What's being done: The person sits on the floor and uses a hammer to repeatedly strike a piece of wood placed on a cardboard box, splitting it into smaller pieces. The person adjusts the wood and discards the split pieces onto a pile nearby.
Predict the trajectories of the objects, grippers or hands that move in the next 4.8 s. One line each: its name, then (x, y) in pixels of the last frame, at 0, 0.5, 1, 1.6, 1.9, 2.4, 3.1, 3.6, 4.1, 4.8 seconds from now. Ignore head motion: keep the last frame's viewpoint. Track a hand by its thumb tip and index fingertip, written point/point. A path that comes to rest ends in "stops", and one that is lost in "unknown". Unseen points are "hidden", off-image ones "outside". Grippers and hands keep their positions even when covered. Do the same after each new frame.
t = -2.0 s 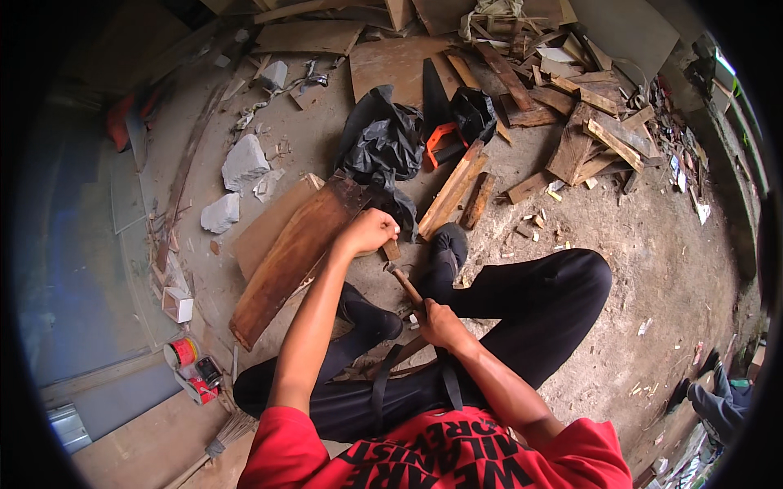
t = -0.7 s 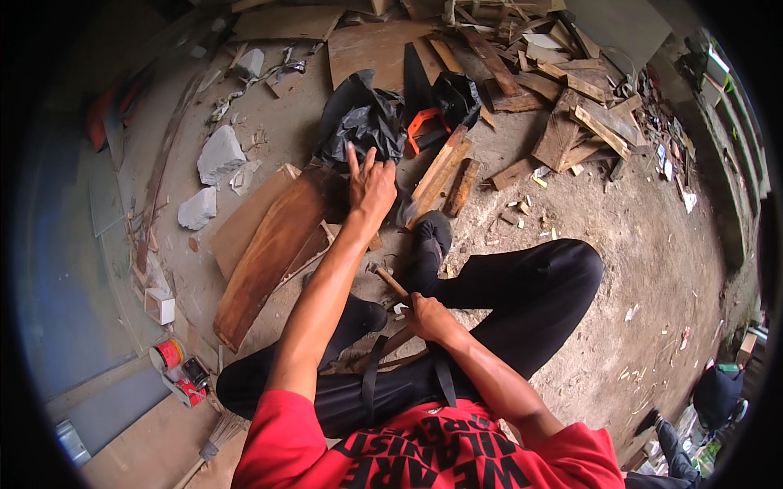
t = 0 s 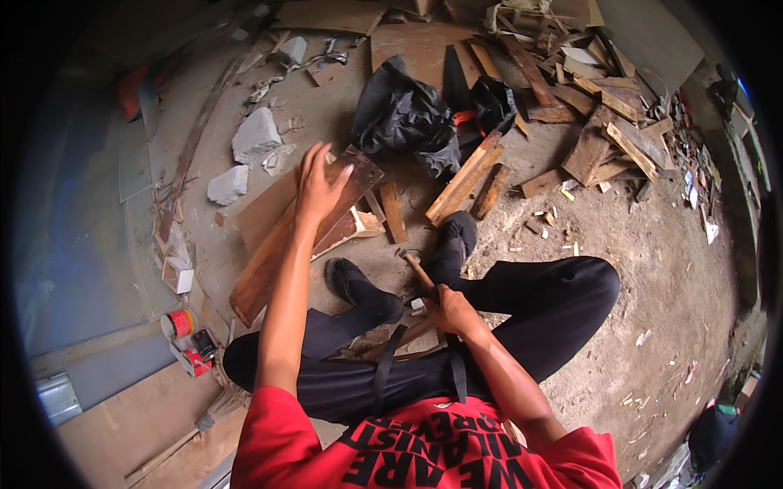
claw hammer with wooden handle: (421, 273) (417, 255) (371, 232) (369, 230) (372, 221) (372, 222) (336, 252) (322, 271) (333, 278) (363, 268)
small glossy black plastic bag: (492, 105) (492, 105) (492, 105) (492, 105) (498, 103) (487, 103) (513, 92) (430, 185) (401, 178) (422, 167)
left hand: (353, 170)/(333, 145) (382, 230)/(385, 231) (384, 248)/(386, 253) (379, 252)/(380, 252) (384, 241)/(384, 243) (384, 243)/(385, 244) (349, 268)/(354, 270) (338, 292)/(342, 289) (343, 294)/(354, 295) (358, 284)/(375, 291)
right hand: (424, 301)/(438, 296) (429, 291)/(439, 277) (465, 165)/(467, 168) (484, 118)/(494, 123) (491, 122)/(493, 126) (495, 98)/(506, 97) (490, 48)/(503, 50) (433, 133)/(451, 132) (400, 264)/(411, 251) (428, 190)/(419, 173)

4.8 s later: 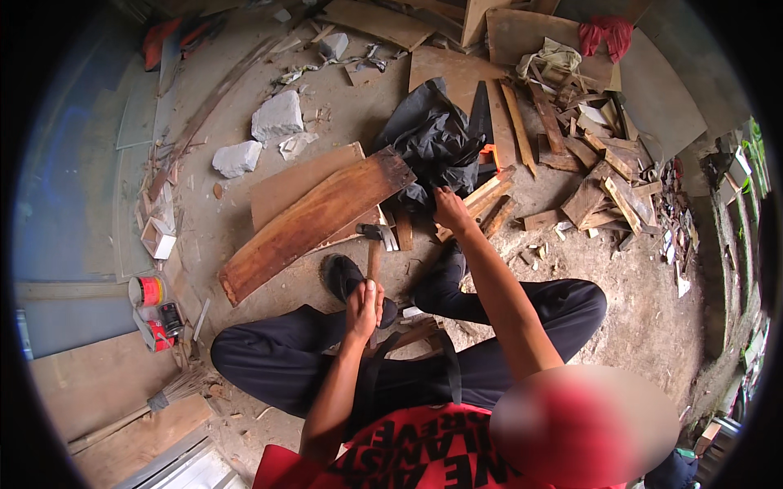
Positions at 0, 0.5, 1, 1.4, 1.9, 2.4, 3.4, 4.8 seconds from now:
claw hammer with wooden handle: (373, 267) (377, 259) (399, 259) (451, 252) (436, 195) (431, 200) (426, 209) (399, 191)
long reddish-brown wooden plank: (316, 219) (316, 219) (316, 219) (313, 223) (312, 225) (300, 233) stops
small glossy black plastic bag: (438, 185) (437, 196) (423, 189) stops
left hand: (368, 281)/(380, 291) (376, 274)/(384, 285) (392, 278)/(396, 283) (364, 214)/(332, 187) (341, 231)/(332, 204) (354, 231)/(327, 192) (367, 201)/(348, 175) (367, 201)/(348, 174)
right hand: (436, 207)/(431, 190) (442, 228)/(441, 202) (400, 263)/(396, 264) (449, 244)/(444, 250) (434, 206)/(440, 184) (427, 207)/(432, 191) (427, 223)/(430, 197) (403, 192)/(393, 168)

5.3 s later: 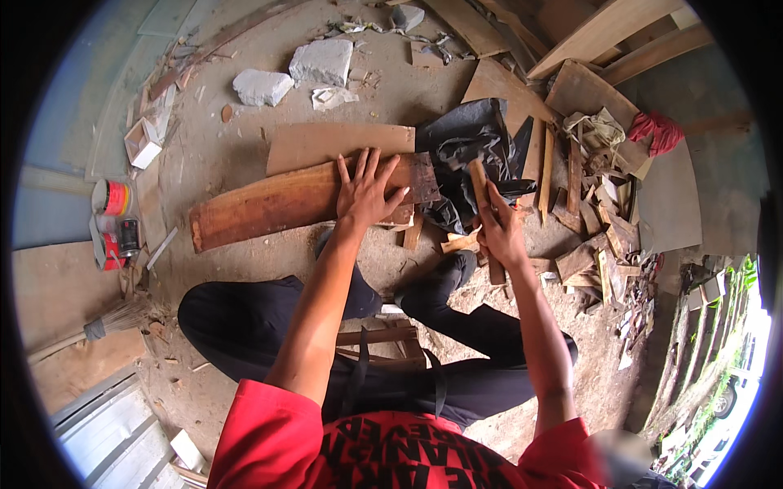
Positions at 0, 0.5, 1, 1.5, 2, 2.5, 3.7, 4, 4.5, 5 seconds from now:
claw hammer with wooden handle: (483, 202) (469, 206) (460, 188) (440, 213) (458, 244) (448, 240) (466, 196) (457, 218) (455, 228) (456, 231)
left hand: (404, 190)/(395, 155) (403, 190)/(394, 156) (402, 191)/(394, 157) (396, 184)/(396, 157) (391, 181)/(393, 156) stops
right hand: (480, 209)/(485, 187) (476, 211)/(475, 188) (466, 197)/(461, 173) (451, 235)/(443, 201) (454, 258)/(462, 229) (444, 250)/(447, 250) (454, 220)/(461, 225) (449, 234)/(457, 235) (443, 236)/(448, 240) (446, 234)/(445, 242)

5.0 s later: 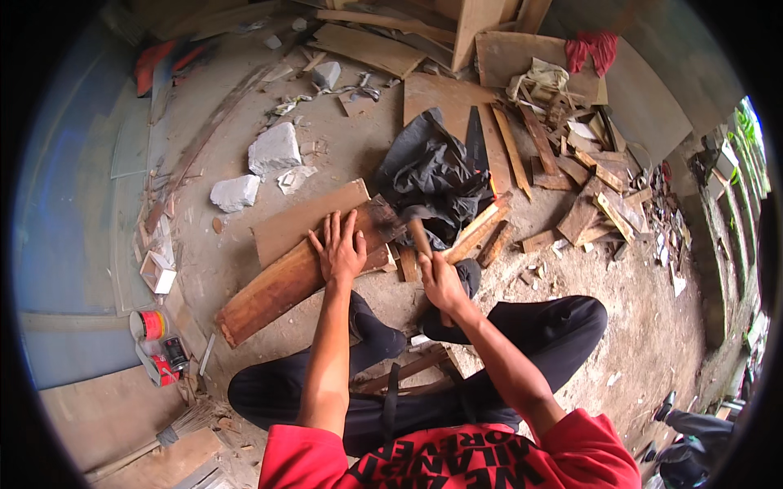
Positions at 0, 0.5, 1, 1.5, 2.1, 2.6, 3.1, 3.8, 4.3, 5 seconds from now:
claw hammer with wooden handle: (425, 251) (424, 239) (423, 226) (394, 252) (351, 290) (345, 305) (345, 305) (359, 261) (455, 264) (379, 258)
long reddish-brown wooden plank: (306, 267) (309, 267) (306, 270) (287, 254) (295, 279) (297, 297) (271, 303) (290, 276) (307, 292) (309, 291)
left hand: (358, 233)/(351, 211) (357, 234)/(351, 210) (377, 246)/(351, 211) (308, 270)/(271, 217) (313, 316)/(280, 250) (310, 308)/(299, 276) (280, 311)/(272, 284) (307, 269)/(287, 246) (393, 272)/(378, 242) (377, 245)/(366, 224)
right hand: (423, 256)/(428, 263) (421, 251)/(426, 253) (425, 238)/(434, 241) (395, 274)/(405, 250) (339, 294)/(327, 275) (346, 325)/(345, 318) (452, 220)/(452, 209) (370, 285)/(386, 260) (459, 277)/(455, 281) (424, 263)/(415, 237)

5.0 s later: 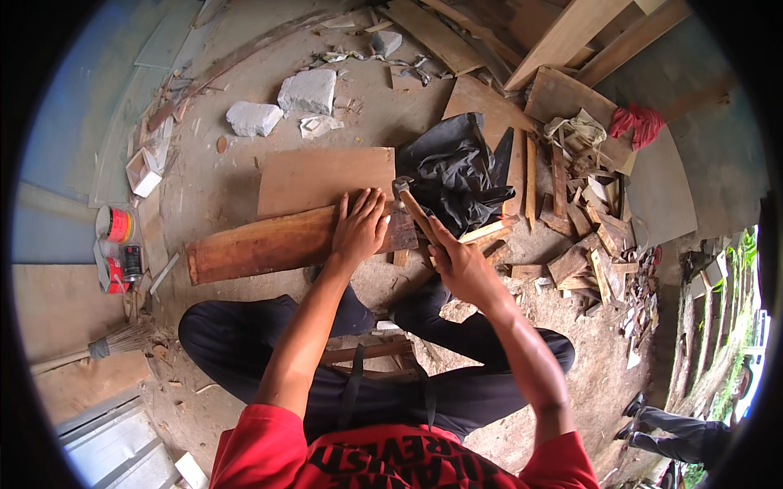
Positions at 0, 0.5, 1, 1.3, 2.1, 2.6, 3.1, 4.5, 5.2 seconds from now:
claw hammer with wooden handle: (425, 224) (410, 206) (413, 220) (418, 217) (424, 215) (426, 230) (433, 249) (448, 256) (368, 234)
long reddish-brown wooden plank: (301, 240) (300, 239) (299, 239) (300, 238) (299, 239) (301, 236) (304, 236) (306, 235) (303, 217)
left hand: (386, 218)/(383, 194) (388, 217)/(384, 195) (387, 216)/(384, 195) (388, 216)/(384, 196) (387, 214)/(383, 195) (383, 211)/(384, 194) (384, 211)/(384, 194) (368, 254)/(384, 199) (304, 230)/(341, 186)
right hand: (436, 251)/(436, 222) (443, 235)/(436, 202) (438, 239)/(433, 211) (442, 242)/(434, 215) (450, 247)/(442, 215) (446, 262)/(441, 230) (441, 280)/(447, 252) (442, 287)/(451, 267) (382, 222)/(388, 202)

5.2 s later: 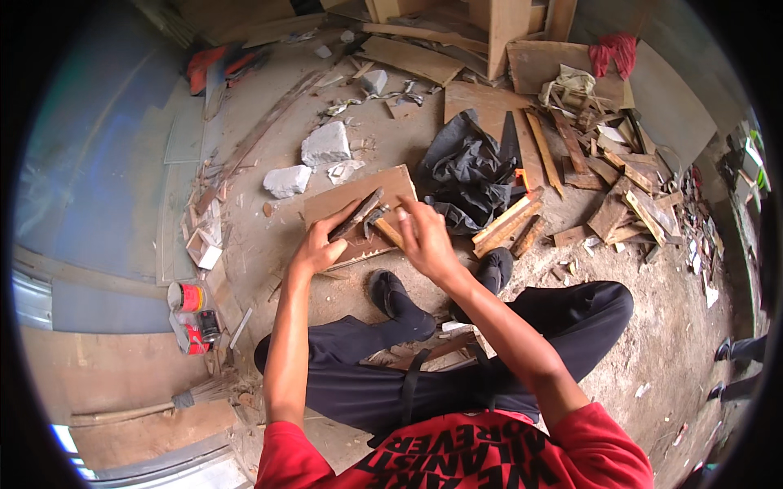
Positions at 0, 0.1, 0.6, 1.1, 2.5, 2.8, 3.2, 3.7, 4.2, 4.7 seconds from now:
claw hammer with wooden handle: (391, 235) (391, 235) (391, 235) (391, 235) (411, 228) (440, 208) (481, 196) (472, 231) (452, 251) (485, 234)
long reddish-brown wooden plank: (336, 232) (342, 231) (349, 236) (341, 239) (153, 267) (179, 255) (316, 251) (367, 232) (366, 232) (361, 230)
left hand: (340, 242)/(360, 201) (343, 243)/(364, 204) (359, 243)/(372, 212) (355, 242)/(361, 218) (79, 337)/(77, 334) (85, 391)/(68, 370) (209, 318)/(208, 302) (283, 285)/(288, 281) (306, 283)/(306, 288) (411, 237)/(376, 200)
right hand: (399, 218)/(401, 202) (390, 220)/(389, 207) (392, 225)/(385, 233) (392, 235)/(392, 248) (419, 259)/(431, 263) (436, 240)/(441, 247) (465, 229)/(474, 241) (464, 270)/(469, 275) (446, 280)/(453, 291) (477, 262)/(482, 277)

